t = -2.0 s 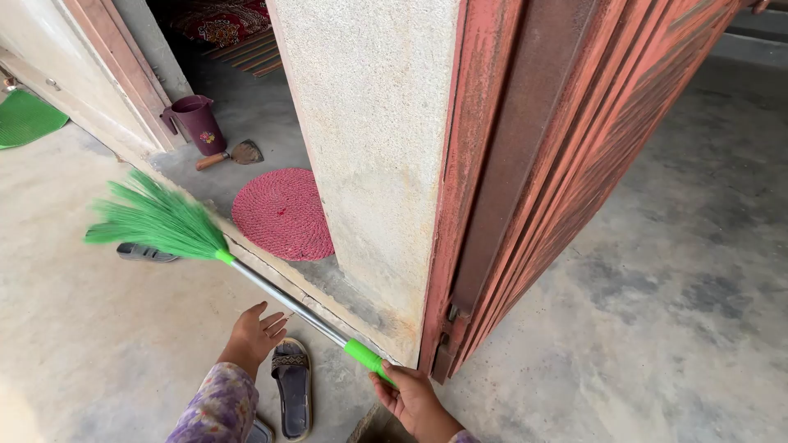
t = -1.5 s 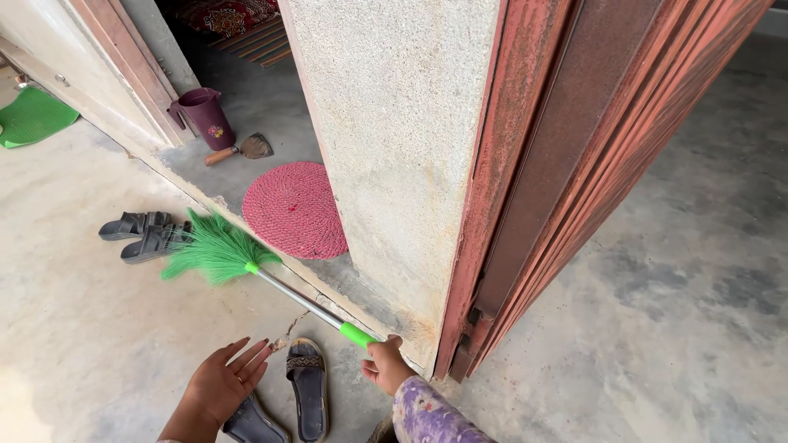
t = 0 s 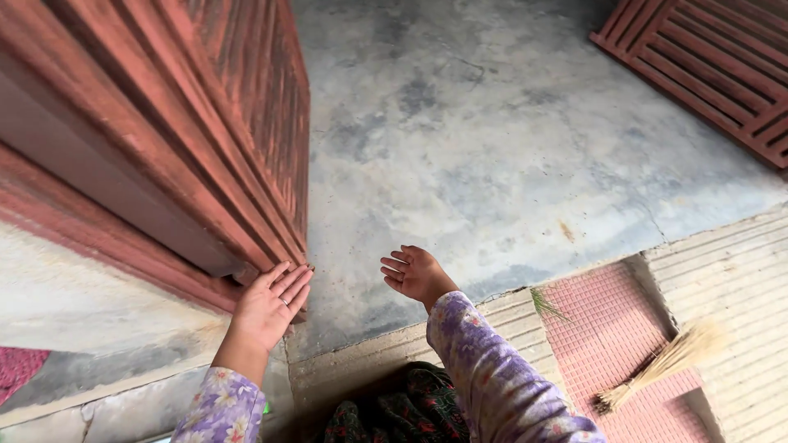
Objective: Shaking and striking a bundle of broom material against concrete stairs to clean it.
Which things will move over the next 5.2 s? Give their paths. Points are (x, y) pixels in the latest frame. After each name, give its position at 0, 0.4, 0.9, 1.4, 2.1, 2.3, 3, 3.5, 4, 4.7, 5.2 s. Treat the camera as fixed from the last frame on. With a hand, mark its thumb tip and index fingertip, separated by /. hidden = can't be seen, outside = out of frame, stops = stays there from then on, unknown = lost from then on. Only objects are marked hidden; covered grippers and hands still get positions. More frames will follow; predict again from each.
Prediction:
tied straw stick broom: (659, 367) (659, 367) (659, 367) (659, 367) (659, 367) (659, 367) (659, 367) (659, 367) (706, 407) (697, 404) outside
left hand: (272, 270)/(290, 265) (413, 231)/(422, 231) (595, 216)/(602, 225) (755, 232)/(763, 244) outside outside outside (706, 383)/(715, 379) (664, 408)/(676, 407) (663, 374)/(673, 376) (682, 349)/(691, 356)
right hand: (405, 249)/(394, 256) (536, 281)/(519, 281) (697, 312)/(668, 297) outside outside outside outside (679, 400)/(670, 394) (634, 422)/(674, 442) (657, 436)/outside outside

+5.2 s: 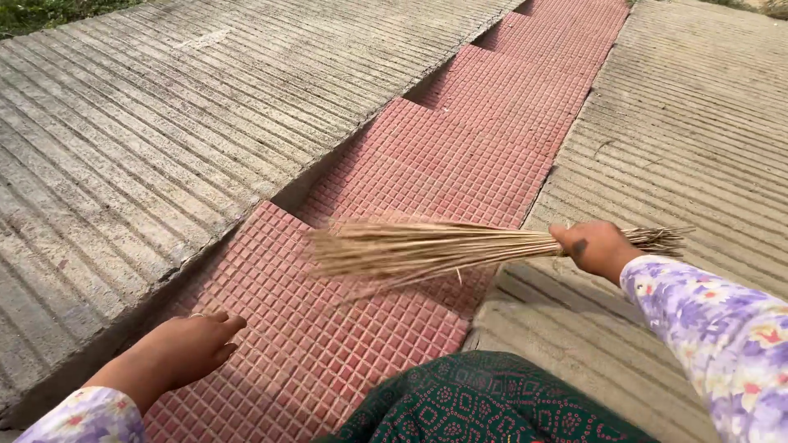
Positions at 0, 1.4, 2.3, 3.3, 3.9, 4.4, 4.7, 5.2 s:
tied straw stick broom: (492, 246) outside (754, 423) outside (779, 342) (658, 171) (687, 303) (620, 148)
left hand: (225, 346)/(237, 323) (559, 242)/(560, 212) (546, 245)/(535, 214) (533, 248)/(527, 213) (554, 262)/(555, 225) (530, 238)/(522, 208) (514, 246)/(507, 210) (499, 243)/(495, 206)
right hand: (565, 239)/(560, 237) (712, 343)/(705, 376) (608, 301)/(601, 328) (722, 293)/(726, 303) (667, 287)/(653, 298) (587, 224)/(595, 220) (584, 260)/(592, 285) (574, 202)/(585, 196)

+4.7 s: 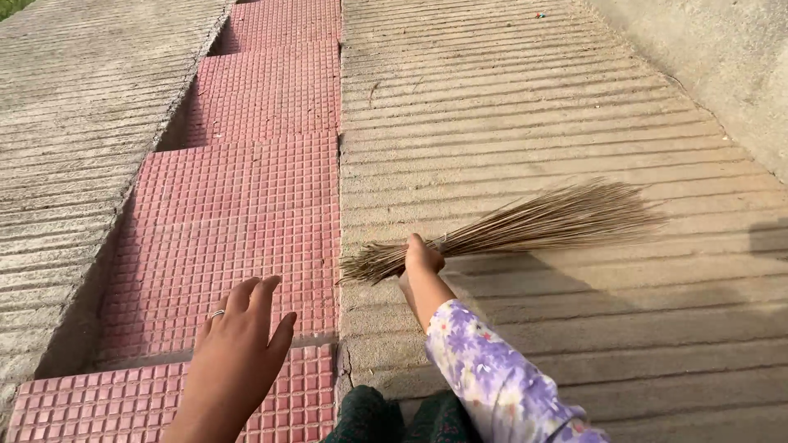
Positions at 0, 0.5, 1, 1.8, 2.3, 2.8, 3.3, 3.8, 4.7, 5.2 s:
tied straw stick broom: (499, 231) (358, 144) (503, 179) (305, 245) (360, 200) (375, 252) (383, 319) (272, 333) (260, 261) (218, 291)
left hand: (289, 317)/(270, 278) (276, 321)/(255, 281) (265, 328)/(243, 285) (228, 386)/(208, 333) outside (113, 419)/(119, 324) (329, 276)/(299, 237) (200, 332)/(243, 341) (277, 234)/(294, 250) (260, 263)/(270, 288)
right hand: (414, 239)/(434, 254) (344, 220)/(355, 204) (467, 213)/(470, 216) (323, 317)/(350, 291) (404, 250)/(410, 245) (439, 253)/(436, 246) (440, 290)/(442, 280) (367, 306)/(353, 295) (385, 254)/(349, 224) (343, 253)/(288, 265)

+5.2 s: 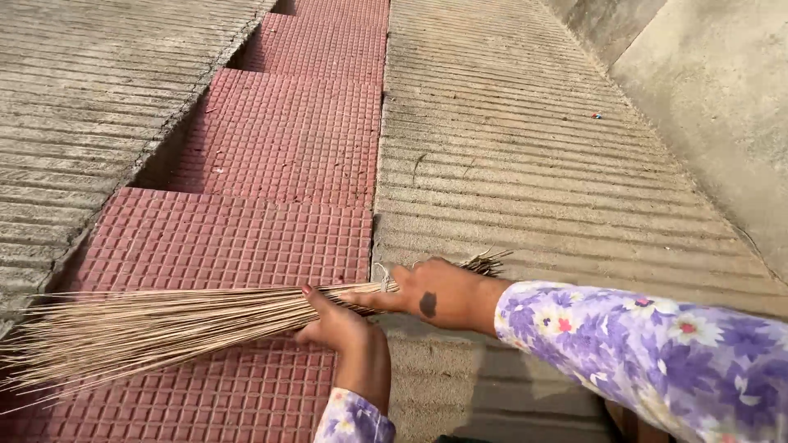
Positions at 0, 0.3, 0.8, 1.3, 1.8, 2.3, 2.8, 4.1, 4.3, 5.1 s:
tied straw stick broom: (265, 314) (348, 253) (296, 271) (241, 252) (349, 167) (514, 222) (636, 182) (605, 240) (623, 234) (661, 300)
left hand: (307, 288)/(306, 311) (363, 259)/(357, 274) (265, 278)/(299, 275) (236, 246)/(265, 264) (272, 246)/(294, 256) (358, 284)/(366, 289) (417, 278)/(424, 287) (609, 251)/(572, 266) (607, 241)/(594, 257) (505, 214)/(528, 203)
right hand: (402, 299)/(346, 302) (434, 255)/(391, 265) (380, 260)/(329, 277) (365, 259)/(299, 261) (414, 200)/(372, 180) (604, 260)/(555, 233) (682, 241)/(645, 208) (607, 274)/(592, 249) (657, 269)/(641, 255) (700, 251)/(713, 199)

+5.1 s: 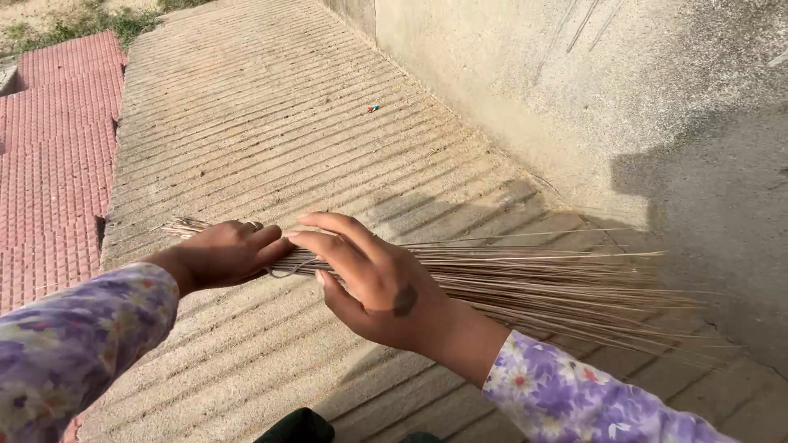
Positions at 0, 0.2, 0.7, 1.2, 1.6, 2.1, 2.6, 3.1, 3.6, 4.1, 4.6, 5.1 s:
tied straw stick broom: (443, 271) (472, 239) (226, 156) (385, 260) (240, 227) (270, 218) (68, 297) (320, 282) (156, 242) (171, 257) (396, 275) (237, 191)
left hand: (271, 260)/(288, 240) (331, 225)/(353, 203) (210, 187)/(213, 150) (311, 263)/(339, 248) (216, 255)/(219, 226) (263, 284)/(239, 241) (59, 338)/(39, 318) (260, 312)/(277, 279) (151, 324)/(121, 284) (123, 297)/(135, 258) (315, 257)/(353, 248) (214, 252)/(201, 203)
right hand: (325, 276)/(291, 234) (346, 274)/(320, 230) (396, 262)/(378, 224) (406, 279)/(385, 242) (418, 264)/(399, 231) (298, 241)/(293, 213) (314, 268)/(298, 246) (270, 290)/(266, 278) (266, 302)/(266, 294) (266, 357)/(263, 353) (302, 327)/(284, 286) (352, 198)/(363, 222)

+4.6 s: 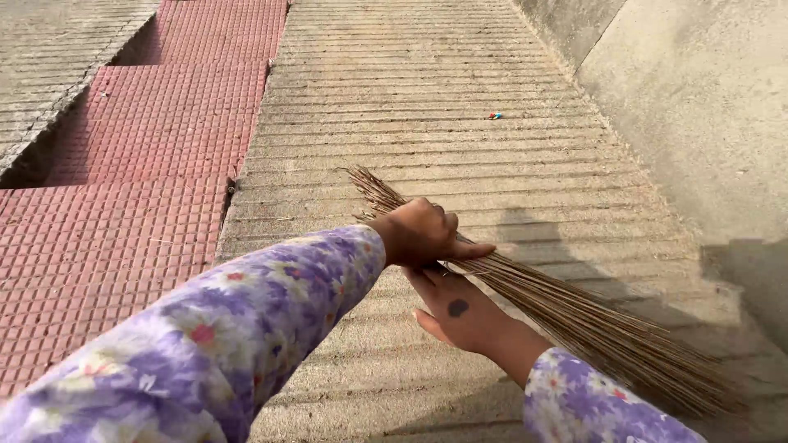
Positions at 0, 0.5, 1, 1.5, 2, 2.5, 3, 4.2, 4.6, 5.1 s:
tied straw stick broom: (536, 295) (393, 163) (472, 244) (511, 244) (432, 123) (552, 185) (613, 264) (444, 179) (499, 222) (407, 174)
left hand: (448, 250)/(496, 254) (356, 216)/(355, 165) (375, 281)/(389, 242) (383, 225)/(441, 198) (406, 163)/(428, 118) (457, 218)/(481, 167) (426, 206)/(477, 160) (398, 214)/(456, 187) (335, 222)/(378, 185) (288, 260)/(317, 206)
right hand: (418, 315)/(408, 269) (507, 204)/(485, 228) (433, 237)/(430, 242) (470, 228)/(461, 260) (540, 258)/(535, 258) (502, 164)/(484, 167) (525, 201)/(508, 205) (433, 185)/(428, 195) (452, 214)/(451, 227) (445, 220)/(433, 160)

